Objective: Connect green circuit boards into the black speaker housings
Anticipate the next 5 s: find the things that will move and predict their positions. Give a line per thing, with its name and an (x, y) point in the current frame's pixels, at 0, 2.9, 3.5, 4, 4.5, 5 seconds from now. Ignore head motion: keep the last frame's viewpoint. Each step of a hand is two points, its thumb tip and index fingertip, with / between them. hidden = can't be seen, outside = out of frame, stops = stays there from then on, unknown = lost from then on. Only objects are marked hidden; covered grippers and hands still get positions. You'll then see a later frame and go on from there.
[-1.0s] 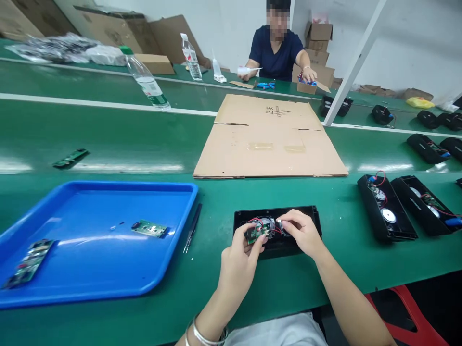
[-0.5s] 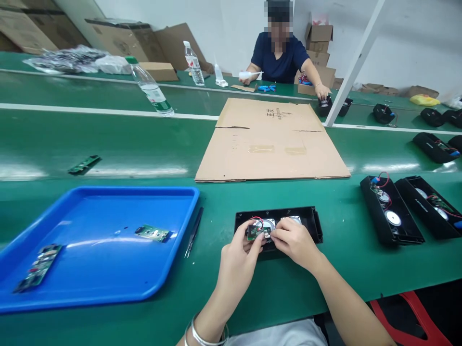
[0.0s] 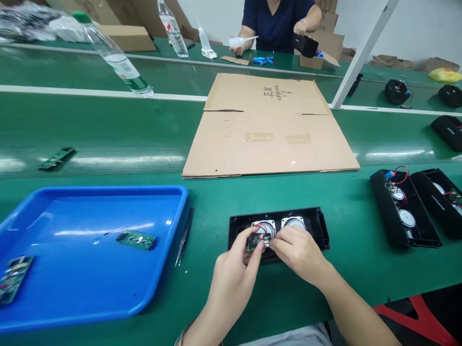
green circuit board: (57, 159) (57, 159) (57, 159) (93, 149) (127, 140) (212, 238)
left hand: (261, 243)/(260, 230) (238, 244)/(236, 227) (82, 162)/(78, 159) unknown
right hand: (271, 245)/(273, 252) (316, 159)/(320, 148) (303, 177)/(309, 167) (303, 180)/(311, 168) (303, 178)/(308, 168) (253, 246)/(250, 220)

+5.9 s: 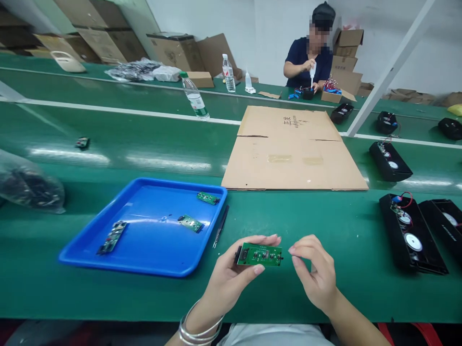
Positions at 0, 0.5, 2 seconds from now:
green circuit board: (260, 255) (263, 249) (250, 203)
left hand: (265, 263)/(265, 241) (270, 257)/(275, 234) (253, 199)/(243, 191)
right hand: (296, 258)/(288, 258) (276, 259)/(269, 256) (343, 178)/(359, 180)

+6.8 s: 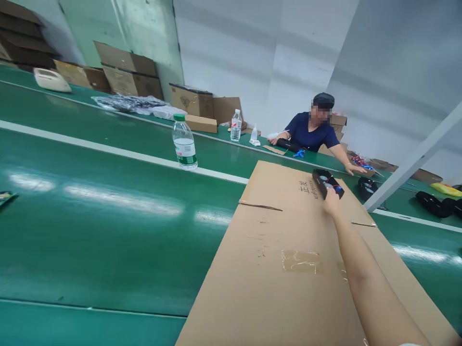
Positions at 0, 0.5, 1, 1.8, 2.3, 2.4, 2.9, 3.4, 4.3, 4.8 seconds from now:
black speaker housing: (327, 184) (323, 247) (337, 330) outside hidden hidden hidden hidden hidden hidden
right hand: (329, 198)/(326, 189) (348, 251)/(326, 242) outside unknown

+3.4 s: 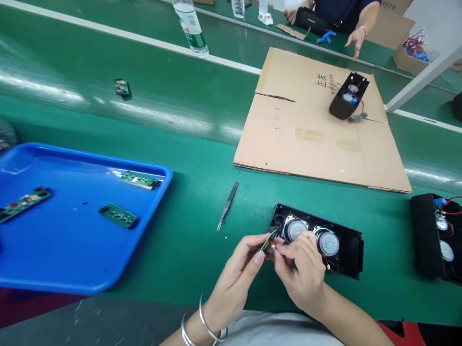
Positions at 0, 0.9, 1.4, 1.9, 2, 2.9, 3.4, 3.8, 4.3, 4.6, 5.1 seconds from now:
green circuit board: (268, 242) (268, 252) (294, 264) (297, 245) (296, 245) (297, 251) (297, 253) (291, 254) (302, 244) stops
left hand: (260, 253)/(269, 240) (278, 264)/(275, 247) (305, 269)/(300, 256) (303, 251)/(302, 236) (301, 251)/(301, 236) (301, 252)/(306, 239) (298, 257)/(306, 244) (296, 260)/(298, 247) (307, 246)/(307, 235) (307, 250)/(308, 236) (306, 246)/(310, 238)
right hand: (279, 248)/(276, 257) (285, 258)/(275, 261) (325, 258)/(320, 264) (320, 244)/(313, 248) (318, 244)/(311, 250) (315, 247)/(313, 253) (316, 237)/(310, 237) (315, 232)/(311, 231) (320, 250)/(310, 252) (321, 246)/(313, 248) (319, 250)/(311, 254)

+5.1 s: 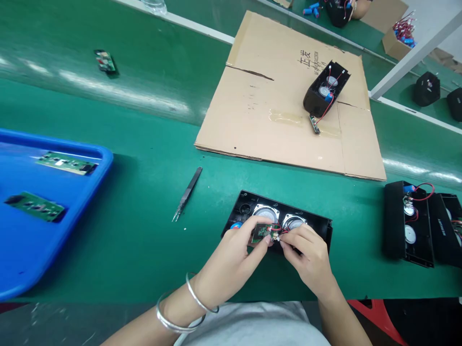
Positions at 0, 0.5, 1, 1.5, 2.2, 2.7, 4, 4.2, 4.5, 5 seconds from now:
green circuit board: (263, 235) (263, 235) (264, 235) (268, 245) (252, 247) hidden hidden hidden hidden hidden
black speaker housing: (279, 223) (279, 223) (279, 223) (279, 223) (272, 226) (396, 165) (443, 235) outside stops
black speaker housing: (326, 89) (326, 89) (326, 89) (326, 89) (326, 89) (326, 89) (322, 104) (303, 137) (279, 200) (271, 218)
green circuit board: (315, 124) (315, 124) (315, 124) (315, 124) (315, 124) (315, 124) (316, 146) (299, 169) (204, 234) (204, 224)
left hand: (268, 236)/(275, 227) (268, 236)/(276, 227) (267, 237)/(275, 228) (262, 247)/(278, 240) (260, 255)/(259, 237) (276, 118)/(282, 114) (321, 111)/(317, 117) (288, 143)/(289, 140) (240, 194)/(254, 183) (208, 242)/(209, 220)
right hand: (282, 240)/(275, 245) (282, 244)/(272, 246) (282, 243)/(273, 244) (280, 239)/(277, 248) (295, 261)/(296, 217) (392, 208)/(429, 185) (444, 242)/(450, 243) (460, 258)/(457, 249) (340, 249)/(340, 235) (300, 243)/(311, 209)

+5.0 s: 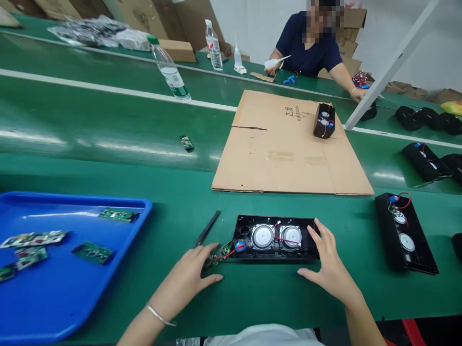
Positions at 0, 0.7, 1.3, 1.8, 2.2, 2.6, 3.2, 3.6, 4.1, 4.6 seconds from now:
green circuit board: (219, 255) (249, 279) (251, 291) (258, 292) (245, 270) (251, 263) (257, 259) (261, 262) (260, 263) (250, 261)
left hand: (223, 269)/(223, 249) (240, 286)/(257, 269) (248, 280)/(252, 265) (245, 289)/(254, 262) (258, 269)/(251, 261) (262, 263)/(257, 255) (265, 258)/(265, 248) (264, 261)/(270, 248) (260, 261)/(273, 248) (253, 263)/(258, 249)
right hand: (304, 261)/(307, 226) (297, 276)/(303, 252) (271, 269)/(259, 266) (274, 273)/(267, 272) (290, 262)/(282, 258) (288, 251)/(282, 253) (276, 251)/(272, 257) (272, 251)/(270, 259) (267, 251)/(264, 249) (275, 239)/(272, 235)

